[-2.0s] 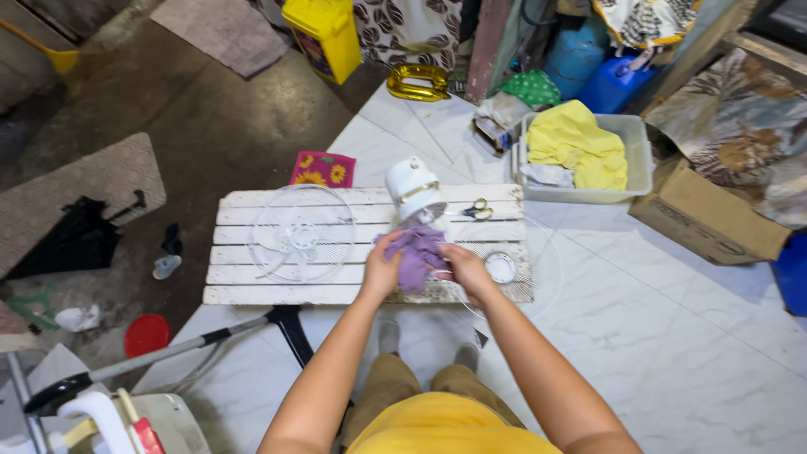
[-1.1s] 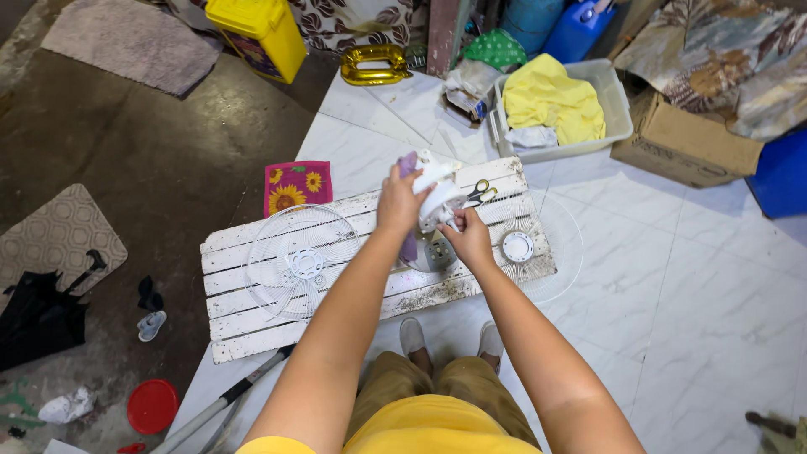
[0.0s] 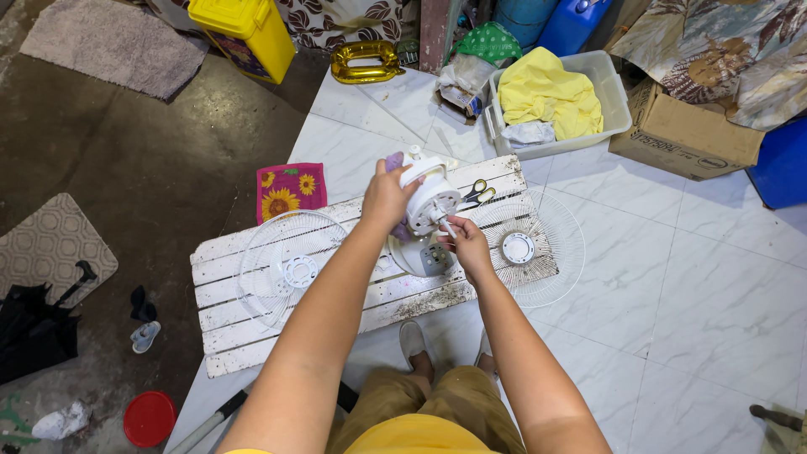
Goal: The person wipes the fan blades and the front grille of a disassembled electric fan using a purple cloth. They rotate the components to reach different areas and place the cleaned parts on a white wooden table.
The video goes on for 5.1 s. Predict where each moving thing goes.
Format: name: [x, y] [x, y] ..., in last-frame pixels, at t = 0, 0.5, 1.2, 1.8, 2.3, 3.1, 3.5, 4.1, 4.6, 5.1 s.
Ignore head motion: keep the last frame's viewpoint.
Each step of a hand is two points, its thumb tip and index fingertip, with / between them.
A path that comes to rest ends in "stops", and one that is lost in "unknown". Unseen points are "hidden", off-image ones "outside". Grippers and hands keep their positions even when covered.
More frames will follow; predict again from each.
purple cloth: [398, 227] [398, 231] [404, 236] [404, 236] [392, 185] [397, 167] [392, 175] [453, 290] [440, 265] [425, 251]
black and yellow scissors: [474, 194] [474, 194] [474, 194] [474, 194] [474, 194] [474, 194] [495, 172] [528, 248] [524, 277] [461, 267]
white fan motor and base: [429, 211] [427, 215] [432, 213] [427, 208] [433, 223] [445, 197] [442, 205] [433, 222] stops
left hand: [422, 180]/[410, 168] [422, 185]/[408, 172] [427, 189]/[411, 173] [429, 189]/[411, 176] [427, 193]/[408, 180] [435, 171]/[417, 160] [431, 183]/[408, 170] [435, 241]/[436, 246] [434, 249]/[432, 247] [427, 221]/[405, 194]
right hand: [452, 231]/[448, 219] [461, 237]/[453, 226] [437, 218]/[471, 190] [412, 216]/[461, 194] [498, 227]/[512, 216] [463, 202]/[455, 190] [466, 175]/[464, 169] [516, 224]/[505, 220] [500, 249]/[496, 255] [435, 233]/[441, 237]

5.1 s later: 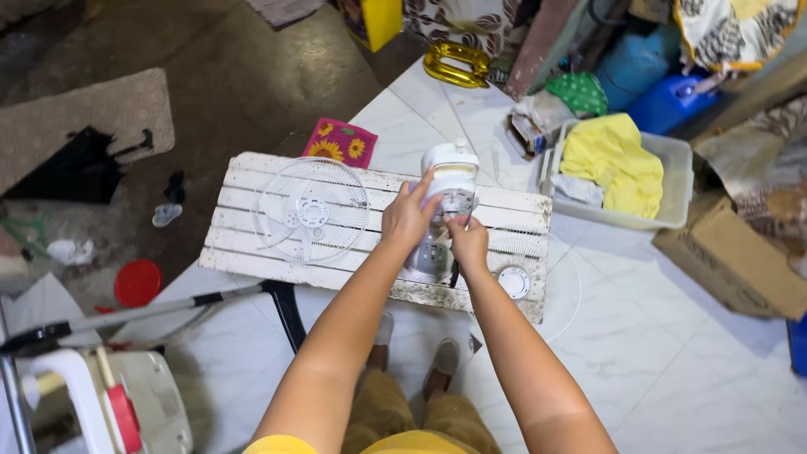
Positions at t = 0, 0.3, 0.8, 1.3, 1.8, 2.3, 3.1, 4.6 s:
purple cloth: [429, 224] [417, 203] [415, 195] [419, 194] [423, 195] [405, 209] [423, 305] hidden
black and yellow scissors: [456, 259] [450, 248] [448, 217] [447, 240] [451, 236] [470, 263] [487, 278] [454, 244]
left hand: [442, 198]/[432, 166] [448, 185]/[433, 158] [447, 177]/[434, 169] [449, 178]/[435, 171] [450, 177]/[435, 169] [433, 208]/[421, 209] [456, 282]/[448, 284] [457, 180]/[471, 151]
right hand: [445, 219]/[450, 226] [445, 221]/[451, 231] [447, 222]/[453, 231] [452, 218]/[455, 223] [451, 218]/[459, 220] [491, 243]/[486, 237] [493, 289]/[486, 278] [462, 257]/[466, 240]

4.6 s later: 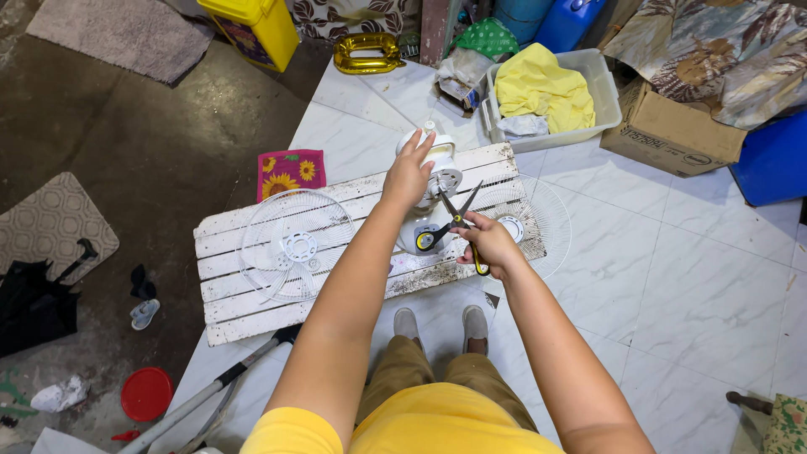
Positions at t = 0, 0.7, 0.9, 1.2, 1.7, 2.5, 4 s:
black and yellow scissors: [456, 224] [457, 218] [459, 217] [454, 205] [454, 201] [467, 206] [457, 218]
left hand: [432, 164]/[435, 132] [413, 159]/[435, 134] [412, 160]/[436, 133] [413, 157]/[437, 132] [416, 157]/[439, 135] [417, 156]/[437, 135] [411, 161]/[435, 138]
right hand: [463, 232]/[459, 215] [461, 228]/[461, 208] [463, 225]/[465, 203] [470, 227]/[460, 198] [468, 230]/[461, 201] [464, 237]/[459, 204] [469, 219]/[467, 214]

